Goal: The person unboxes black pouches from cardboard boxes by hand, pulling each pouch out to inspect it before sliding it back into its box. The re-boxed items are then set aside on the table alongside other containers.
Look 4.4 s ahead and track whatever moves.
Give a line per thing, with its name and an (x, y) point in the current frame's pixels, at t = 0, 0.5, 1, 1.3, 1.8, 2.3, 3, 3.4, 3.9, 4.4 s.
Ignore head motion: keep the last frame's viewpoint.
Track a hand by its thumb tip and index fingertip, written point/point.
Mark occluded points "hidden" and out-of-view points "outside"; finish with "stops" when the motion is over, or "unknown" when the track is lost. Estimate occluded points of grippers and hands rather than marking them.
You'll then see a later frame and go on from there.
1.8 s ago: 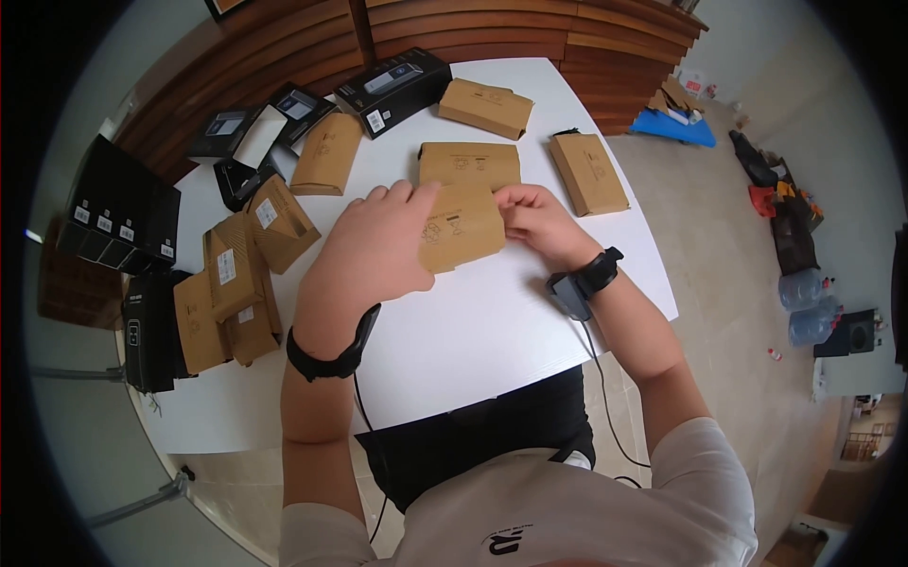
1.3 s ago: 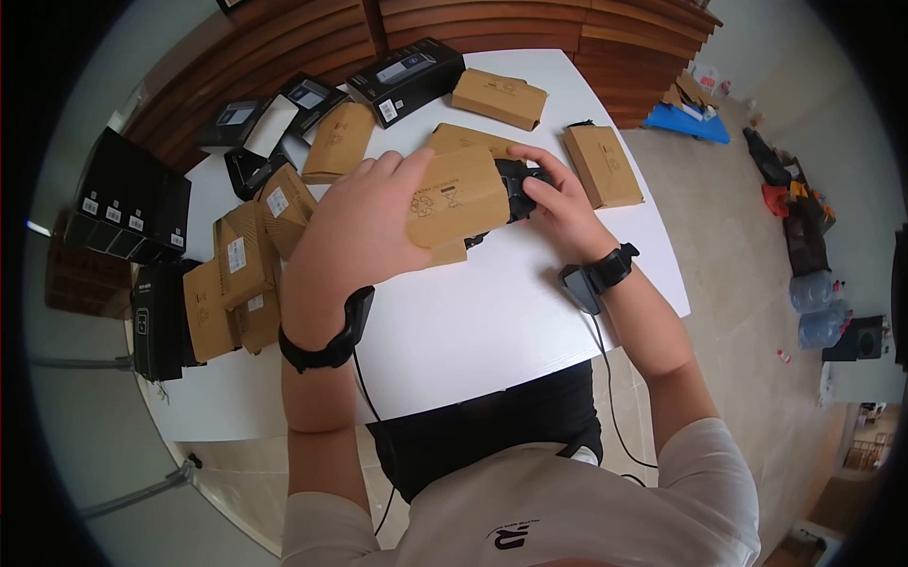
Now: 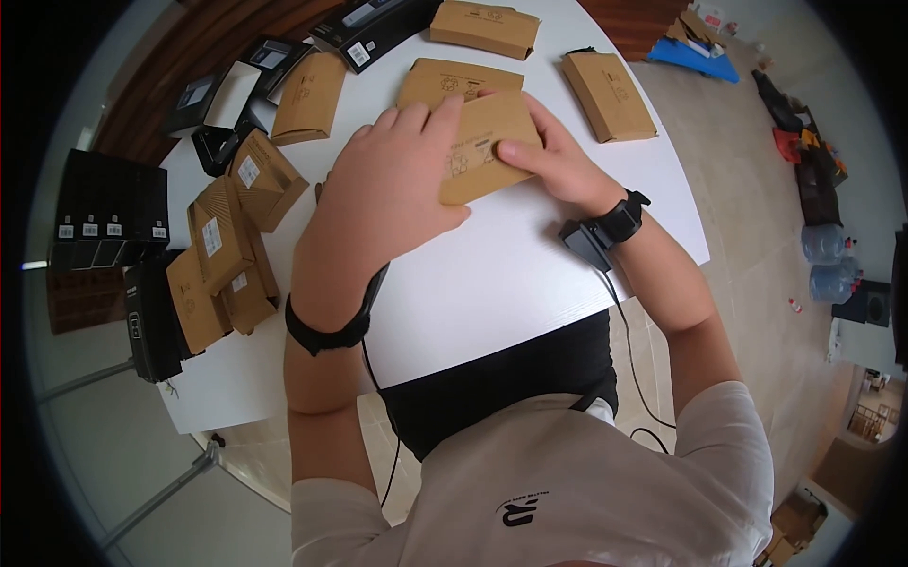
brown cardboard box: (471, 150) (524, 73) (472, 204) (450, 237) stops
brown cardboard box: hidden (409, 181) (344, 166) (367, 165) (411, 172) (341, 156) (404, 178) (427, 171) (368, 175) (376, 188)
brown cardboard box: (458, 82) (458, 82) (458, 82) (458, 82) (458, 82) (458, 82) (458, 82) (458, 82) (460, 94) (458, 101)
black pouch with white logo: hidden (470, 52) (439, 270) (396, 275) stops
black pouch with white logo: hidden (460, 166) (395, 130) (422, 132) (480, 143) (511, 120) (513, 135) (495, 163) (420, 154) (430, 158)
left hand: (441, 200)/(449, 101) (391, 231)/(406, 141) (340, 211)/(327, 133) (354, 212)/(339, 125) (390, 216)/(397, 123) (331, 201)/(315, 111) (378, 223)/(391, 126) (405, 210)/(424, 111) (359, 210)/(354, 133) (379, 186)/(357, 122)
right hand: (506, 132)/(483, 100) (576, 69)/(546, 73) (496, 147)/(469, 137) (482, 162)/(469, 156) (511, 121)/(506, 137) (567, 86)/(540, 89) (556, 86)/(534, 87) (496, 149)/(490, 161) (516, 97)/(524, 87) (513, 104)/(516, 111)

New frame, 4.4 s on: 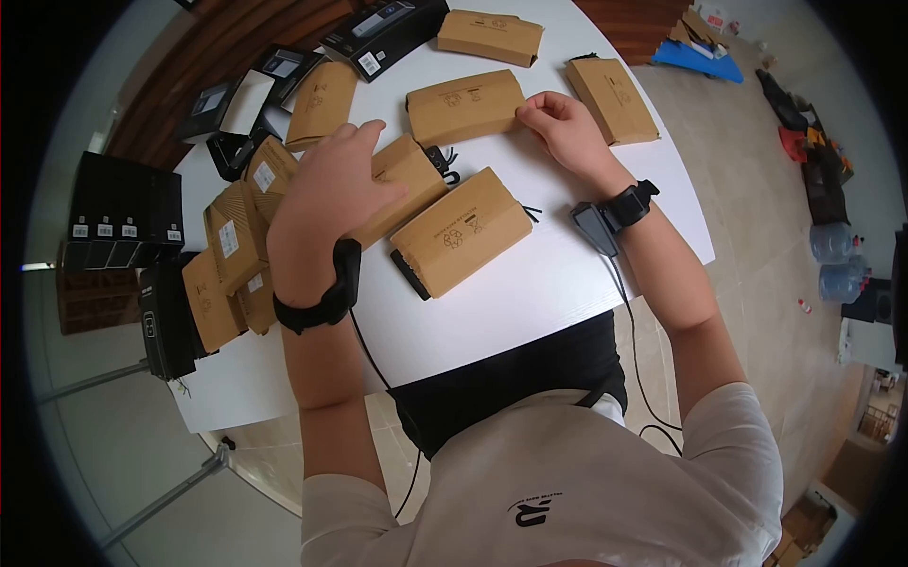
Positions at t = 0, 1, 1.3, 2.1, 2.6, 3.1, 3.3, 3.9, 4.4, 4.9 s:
brown cardboard box: (389, 191) (340, 205) (326, 210) (326, 210) (326, 210) (326, 210) (326, 210) (326, 210) (394, 186) (387, 187)
brown cardboard box: (465, 108) (461, 146) (451, 154) (405, 157) (352, 136) (418, 158) (439, 151) (475, 110) (469, 112) (459, 114)
black pouch: hidden hidden hidden (511, 137) (550, 76) (527, 120) hidden hidden hidden hidden
left hand: (392, 190)/(370, 129) (427, 187)/(451, 106) (433, 188)/(461, 108) (406, 193)/(423, 106) (353, 183)/(345, 94) (410, 202)/(423, 109) (428, 189)/(448, 106) (431, 174)/(432, 87) (391, 218)/(387, 141) (387, 217)/(376, 165)
right hand: (518, 110)/(522, 116) (504, 127)/(487, 122) (507, 136)/(490, 108) (512, 130)/(496, 119) (588, 78)/(559, 82) (541, 106)/(523, 95) (519, 122)/(500, 104) (531, 97)/(519, 104) (511, 111)/(532, 116) (511, 117)/(524, 129)

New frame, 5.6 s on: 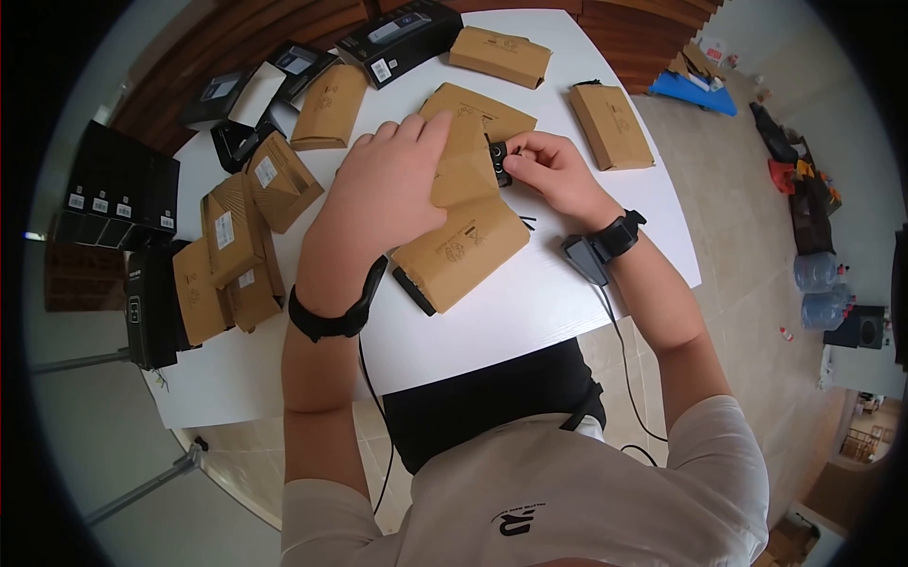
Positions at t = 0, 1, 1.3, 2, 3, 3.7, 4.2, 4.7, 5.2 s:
brown cardboard box: (463, 251) (463, 251) (463, 251) (463, 251) (466, 243) (485, 173) (459, 177) (450, 155) (455, 152)
brown cardboard box: (443, 167) (403, 146) (410, 151) (450, 171) (401, 185) (433, 194) stops
black pouch with white logo: (413, 291) (413, 291) (413, 291) (413, 291) (413, 291) hidden hidden hidden (527, 132)
black pouch with white logo: (501, 163) (528, 107) (515, 118) (526, 160) (448, 174) hidden hidden hidden hidden
left hand: (425, 203)/(438, 117) (394, 192)/(386, 106) (398, 187)/(397, 96) (447, 206)/(464, 128) (406, 201)/(393, 129) (441, 218)/(458, 129) (415, 214)/(441, 128) (411, 200)/(431, 110) (414, 199)/(430, 105)
right hand: (506, 162)/(503, 164) (573, 103)/(559, 109) (562, 110)/(544, 113) (522, 149)/(501, 122) (494, 200)/(505, 209) (528, 141)/(522, 151) (503, 172)/(490, 170) (503, 166)/(508, 183) (551, 119)/(541, 131)

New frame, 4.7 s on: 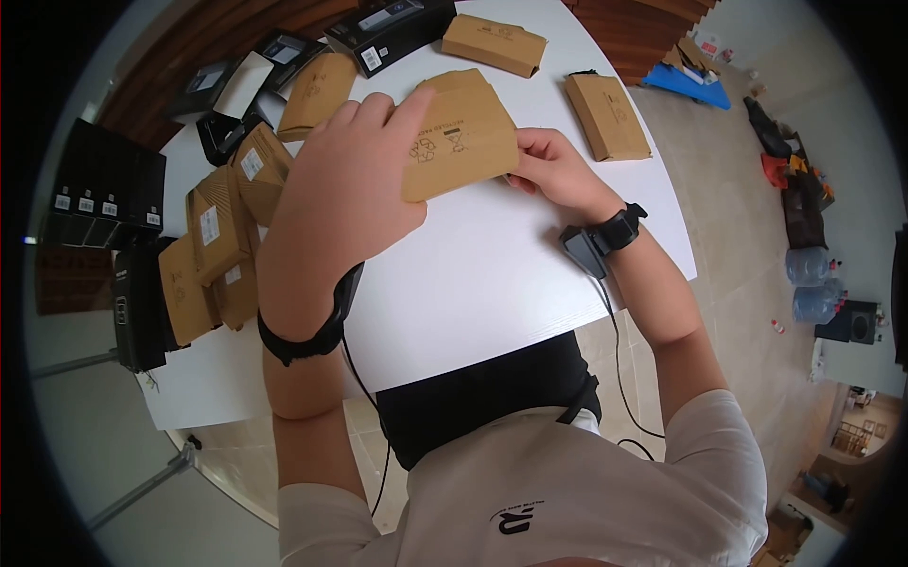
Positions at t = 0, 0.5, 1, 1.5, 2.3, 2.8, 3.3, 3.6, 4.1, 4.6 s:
brown cardboard box: (444, 142) (451, 139) (422, 124) (432, 128) (496, 209) (501, 226) (493, 237) stops
brown cardboard box: (457, 79) (457, 79) (457, 79) (457, 79) (457, 79) (495, 114) (510, 118) (513, 160) (484, 150) (490, 155)
black pouch with white logo: hidden (525, 119) (537, 103) (523, 100) hidden hidden (435, 251) stops
left hand: (402, 190)/(424, 96) (405, 189)/(422, 91) (379, 177)/(387, 80) (389, 184)/(390, 83) (440, 246)/(472, 154) (454, 253)/(484, 170) (432, 193)/(448, 97) (426, 194)/(460, 92) (411, 204)/(439, 102) (442, 214)/(473, 105)
right hand: (497, 155)/(503, 173) (548, 107)/(538, 119) (588, 91)/(569, 98) (575, 95)/(561, 104) (516, 145)/(510, 117) (523, 125)/(516, 120) (550, 101)/(536, 91) (531, 119)/(508, 112) (513, 135)/(492, 140) (519, 134)/(489, 146)

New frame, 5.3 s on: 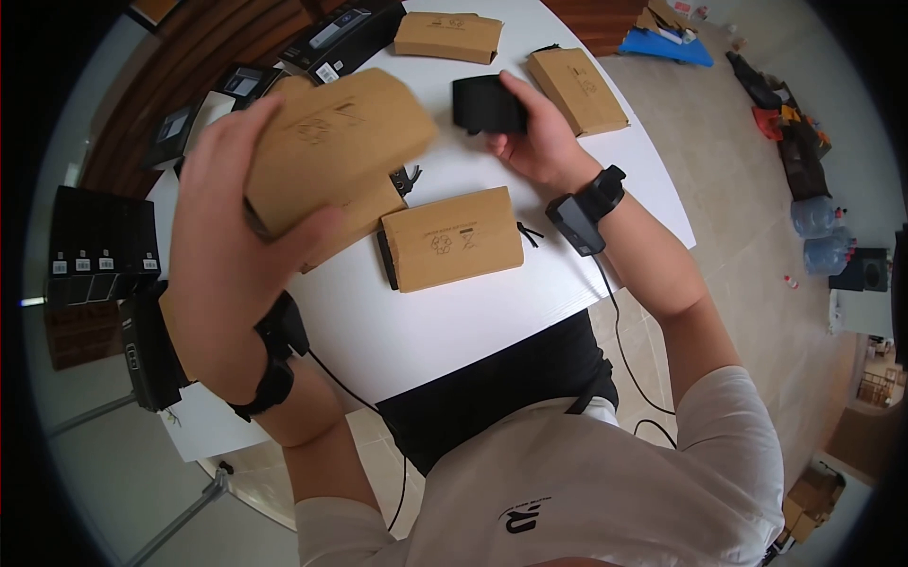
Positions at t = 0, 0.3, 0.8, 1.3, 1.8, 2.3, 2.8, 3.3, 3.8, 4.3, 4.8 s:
brown cardboard box: (363, 214) (363, 214) (363, 214) (363, 214) (363, 214) (342, 190) (391, 161) (373, 144) (330, 150) (420, 164) (368, 181)
brown cardboard box: (338, 147) (363, 157) (409, 144) (424, 144) (452, 99) (428, 117) (417, 111) stops
black pouch with white logo: (403, 180) (403, 180) (403, 180) (403, 180) (403, 180) (390, 168) (463, 144) (458, 111) (488, 62) (482, 138) (414, 151)
black pouch: (490, 105) (487, 105) (493, 116) (497, 149) (494, 137) (492, 129) (490, 127) (487, 126) (484, 124) (482, 122) (478, 120)
left hand: (315, 213)/(286, 100) (333, 214)/(324, 108) (369, 204)/(375, 108) (401, 196)/(406, 108) (363, 207)/(330, 115) (346, 228)/(333, 178) (393, 204)/(390, 108) (364, 192)/(351, 100) (332, 191)/(304, 107) (424, 205)/(419, 113) (366, 217)/(350, 136)
right hand: (503, 77)/(480, 93) (504, 72)/(485, 92) (492, 81)/(466, 106) (486, 114)/(438, 112) (504, 73)/(492, 73) (479, 95)/(484, 80) (470, 134)/(463, 136) (518, 79)/(504, 89) (535, 60)/(521, 74) (473, 138)/(447, 97) (468, 128)/(483, 148)

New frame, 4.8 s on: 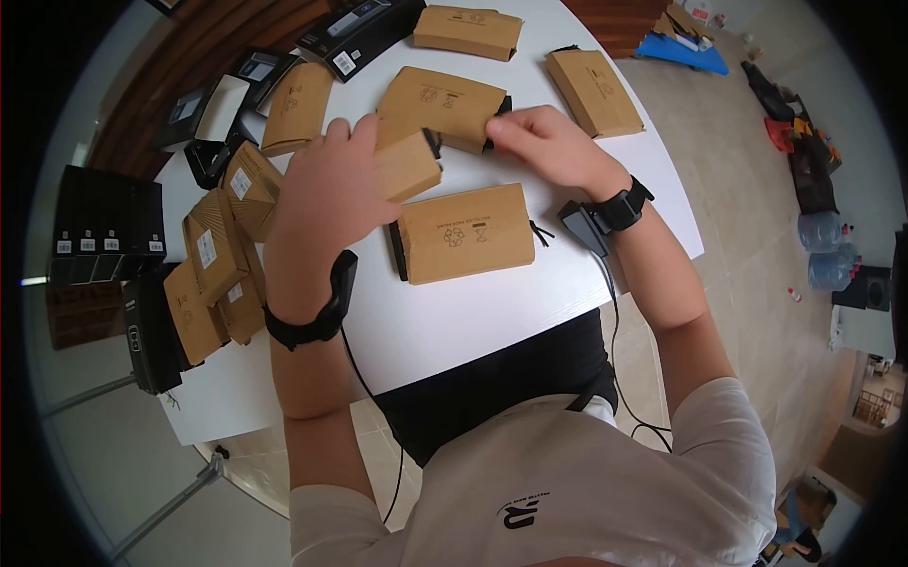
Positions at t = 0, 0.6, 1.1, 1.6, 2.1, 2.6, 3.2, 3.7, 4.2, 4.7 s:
brown cardboard box: (465, 232) (465, 232) (483, 239) (486, 189) (427, 161) (411, 162) (410, 165) (411, 163) (353, 154) (373, 157)
brown cardboard box: (386, 173) (370, 175) (348, 191) stops
black pouch with white logo: (397, 251) (397, 251) (397, 251) hidden hidden hidden (475, 145) (484, 147) (505, 98) (489, 109)
black pouch with white logo: (433, 145) (414, 155) (418, 163) (418, 163) (418, 163) (418, 163) (418, 163) (418, 163) (418, 163) hidden
left hand: (381, 209)/(368, 126) (365, 213)/(355, 148) (461, 247)/(436, 155) (466, 234)/(468, 131) (399, 203)/(410, 99) (383, 197)/(398, 95) (386, 204)/(412, 100) (381, 199)/(414, 97) (338, 196)/(342, 98) (354, 200)/(362, 97)
right hand: (488, 125)/(501, 145) (492, 209)/(485, 192) (491, 177)/(494, 167) (503, 119)/(537, 120) (489, 126)/(477, 120) (501, 130)/(491, 121) (500, 130)/(497, 138) (494, 122)/(477, 93) (564, 69)/(547, 87) (554, 74)/(535, 92)

